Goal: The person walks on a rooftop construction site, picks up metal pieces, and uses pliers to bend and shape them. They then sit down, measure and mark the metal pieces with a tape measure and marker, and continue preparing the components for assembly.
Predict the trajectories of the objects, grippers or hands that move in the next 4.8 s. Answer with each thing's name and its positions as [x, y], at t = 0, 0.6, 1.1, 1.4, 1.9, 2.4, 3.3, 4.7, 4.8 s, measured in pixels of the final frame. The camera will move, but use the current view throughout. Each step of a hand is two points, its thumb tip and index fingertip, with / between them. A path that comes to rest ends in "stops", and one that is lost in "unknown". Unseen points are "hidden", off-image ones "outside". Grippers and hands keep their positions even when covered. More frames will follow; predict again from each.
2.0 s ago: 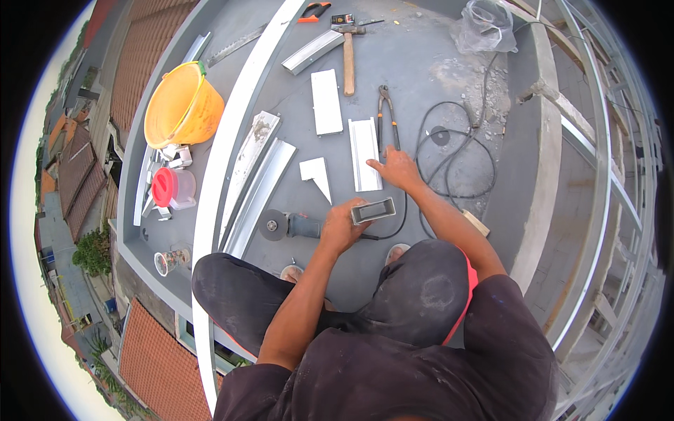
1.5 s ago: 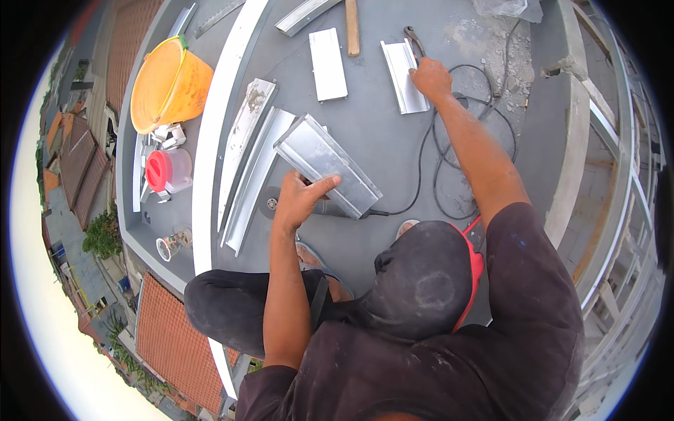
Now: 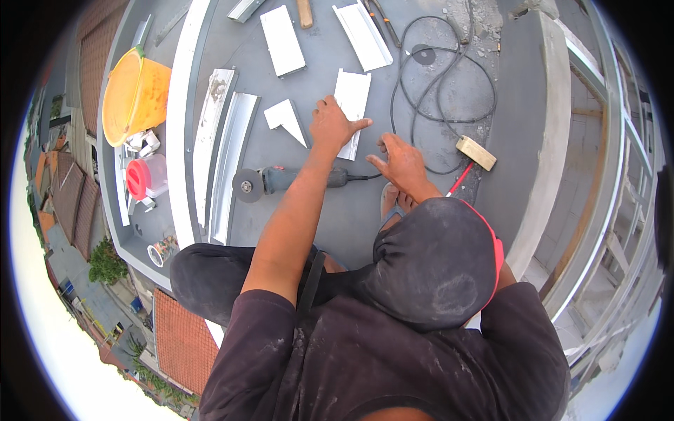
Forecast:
red marker with white end: [460, 179] [460, 179] [460, 179] [460, 179] [466, 173] hidden hidden [419, 102] [418, 100]
left hand: [365, 121]/[329, 103] [332, 114]/[330, 102] [353, 120]/[328, 106] [354, 129]/[332, 105] [348, 141]/[346, 106] [356, 136]/[346, 103] [419, 166]/[414, 153] [314, 145]/[309, 152] [315, 147]/[309, 153]
right hand: [371, 157]/[382, 143] [352, 160]/[357, 145] [351, 160]/[352, 143] [377, 157]/[382, 140] [459, 180]/[471, 177] [457, 178]/[463, 173] [454, 225]/[467, 201] [410, 128]/[408, 94] [411, 127]/[409, 94]

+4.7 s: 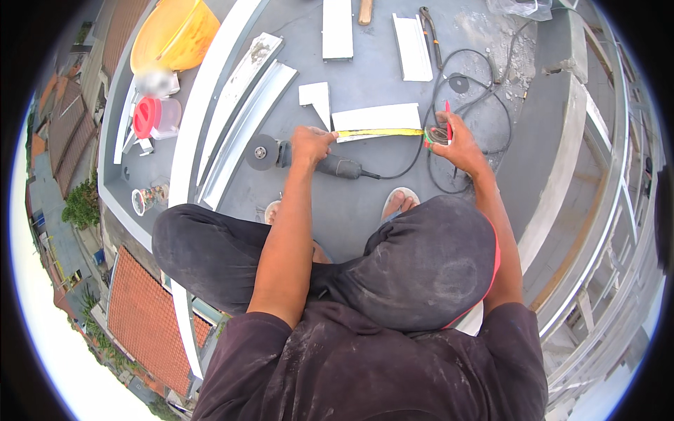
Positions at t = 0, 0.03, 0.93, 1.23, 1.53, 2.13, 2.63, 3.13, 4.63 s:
red marker with white end: [449, 122] [448, 121] [441, 131] [438, 131] [391, 139] [433, 124] [439, 124] [386, 151] [414, 146]
right hand: [432, 143]/[438, 114] [433, 143]/[439, 114] [433, 153]/[435, 121] [428, 151]/[436, 117] [386, 162]/[393, 123] [430, 146]/[431, 115] [423, 147]/[434, 113] [374, 146]/[372, 144] [399, 144]/[396, 138]

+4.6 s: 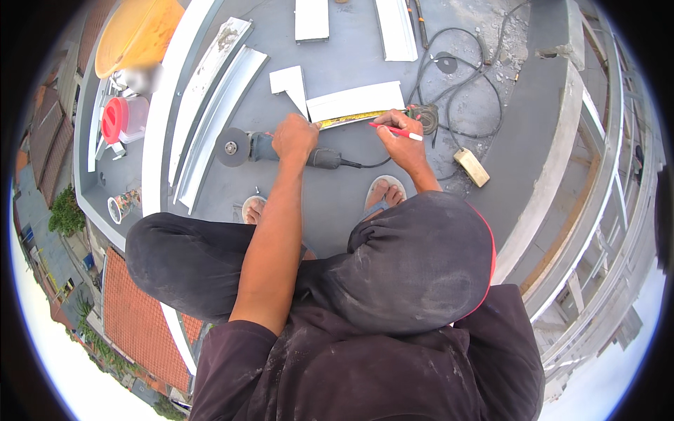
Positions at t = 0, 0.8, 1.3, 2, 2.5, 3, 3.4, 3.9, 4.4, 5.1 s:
red marker with white end: [397, 132] [402, 134] [402, 134] [422, 122] [423, 117] [427, 106] [417, 91] [428, 91] [425, 96] [418, 96]
green and red tape measure: [424, 118] [424, 117] [424, 117] [416, 116] [417, 115] [418, 104] [407, 89] [422, 88] [418, 92] [412, 93]
left hand: [318, 126]/[302, 128] [315, 126]/[303, 129] [315, 126]/[304, 129] [315, 128]/[302, 133] [315, 128]/[301, 132] [320, 118]/[311, 121] [302, 105]/[293, 109] [302, 108]/[294, 111] [307, 107]/[300, 112] [300, 98]/[296, 102]
right hand: [381, 129]/[378, 123] [390, 127]/[391, 120] [390, 126]/[391, 119] [416, 130]/[419, 100] [420, 132]/[414, 101] [421, 118]/[417, 89] [412, 102]/[405, 73] [424, 99]/[421, 72] [422, 104]/[420, 77] [417, 109]/[413, 78]

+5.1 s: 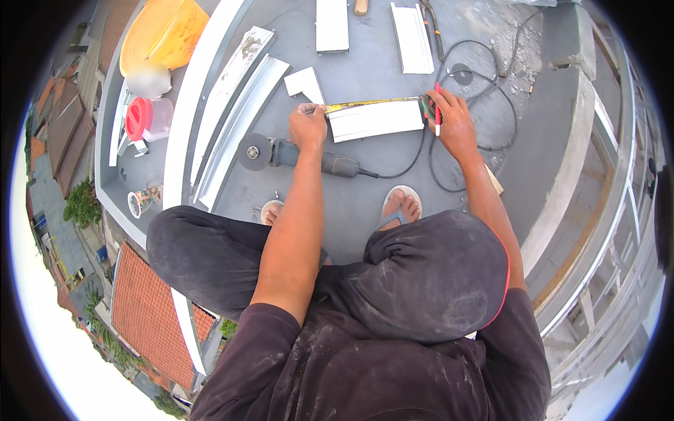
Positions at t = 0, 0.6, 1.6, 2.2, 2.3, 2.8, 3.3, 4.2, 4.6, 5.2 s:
red marker with white end: [437, 109] [440, 109] [445, 108] [441, 110] [441, 110] [441, 114] [416, 123] [438, 114] [466, 106] [422, 54]
green and red tape measure: [431, 106] [430, 108] [438, 106] [435, 105] [435, 105] [432, 106] [438, 108] [431, 108] [459, 96] [495, 113]
left hand: [323, 107]/[319, 111] [317, 100]/[308, 99] [327, 111]/[322, 116] [330, 113]/[323, 118] [330, 113]/[324, 118] [329, 113]/[323, 114] [329, 112]/[323, 115] [331, 111]/[324, 111] [349, 123]/[322, 101] [361, 140]/[349, 106]
right hand: [435, 122]/[432, 92] [435, 120]/[430, 91] [440, 122]/[436, 91] [440, 116]/[434, 90] [439, 117]/[434, 92] [433, 109]/[439, 90] [404, 113]/[404, 109] [432, 120]/[436, 93] [453, 106]/[468, 78] [404, 58]/[433, 39]

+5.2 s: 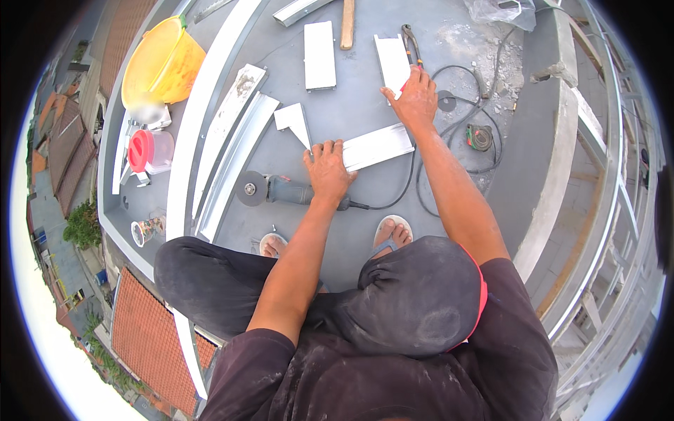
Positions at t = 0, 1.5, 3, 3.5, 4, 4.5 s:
white metal channel piece: [369, 149] [376, 144] [376, 131] stops
white metal channel piece: [395, 68] [343, 152] [346, 141] [354, 138] [351, 138] [349, 141]
red marker with white end: [406, 84] [402, 167] [419, 127] [440, 139] [382, 173] [382, 190]
left hand: [353, 172]/[340, 140] [337, 156]/[328, 158] [339, 143]/[331, 135] [359, 151]/[335, 135] [344, 147]/[328, 142] [336, 148]/[331, 144]
right hand: [390, 89]/[417, 68] [391, 157]/[407, 145] [413, 118]/[412, 104] [430, 125]/[436, 111] [376, 161]/[377, 144] [375, 181]/[382, 166]

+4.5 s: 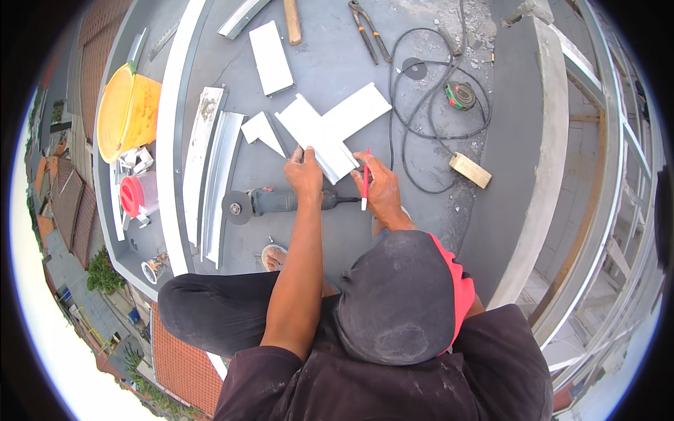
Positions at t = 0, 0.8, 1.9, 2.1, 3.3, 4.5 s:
white metal channel piece: [317, 138] [314, 139] [319, 139] [318, 139] [374, 126] [429, 127]
red marker with white end: [365, 180] [363, 181] [345, 126] [342, 125] [425, 145] [464, 157]
left hand: [310, 148]/[306, 144] [310, 143]/[303, 147] [314, 143]/[308, 150] [315, 143]/[309, 150] [316, 134]/[287, 138] [340, 146]/[325, 114]
right hand: [356, 172]/[360, 155] [358, 170]/[356, 156] [333, 123]/[334, 117] [331, 125]/[332, 118] [411, 135]/[415, 129] [452, 143]/[453, 138]

